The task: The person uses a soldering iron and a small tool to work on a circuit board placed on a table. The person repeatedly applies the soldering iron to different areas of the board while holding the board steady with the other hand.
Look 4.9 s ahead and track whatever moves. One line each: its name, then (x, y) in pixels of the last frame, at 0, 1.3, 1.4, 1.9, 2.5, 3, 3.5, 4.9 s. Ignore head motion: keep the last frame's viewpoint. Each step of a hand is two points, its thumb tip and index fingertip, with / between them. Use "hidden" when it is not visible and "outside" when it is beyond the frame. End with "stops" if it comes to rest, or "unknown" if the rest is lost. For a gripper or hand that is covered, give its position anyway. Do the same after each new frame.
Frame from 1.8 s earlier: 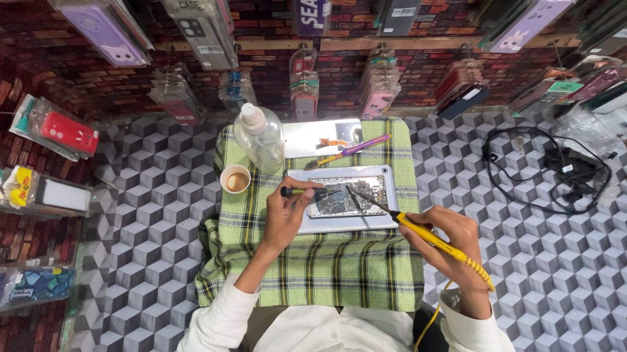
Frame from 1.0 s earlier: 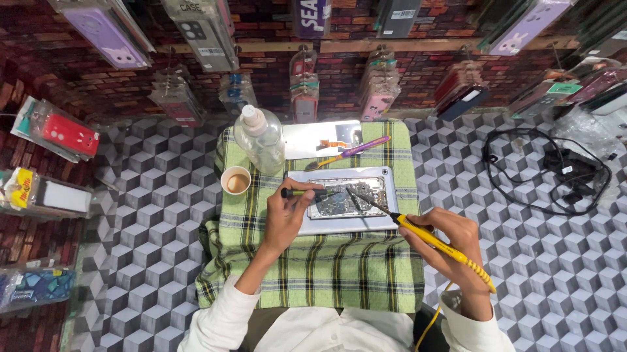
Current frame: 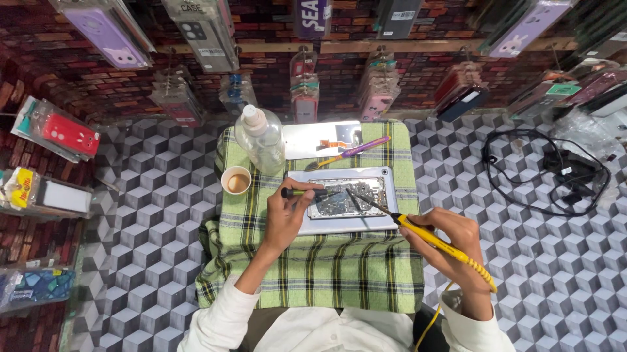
right hand: (405, 230)/(413, 220) (403, 231)/(409, 222) (404, 231)/(411, 222) (404, 231)/(411, 222) (403, 234)/(410, 224) (403, 231)/(409, 222) (405, 232)/(411, 224) (411, 242)/(418, 229)

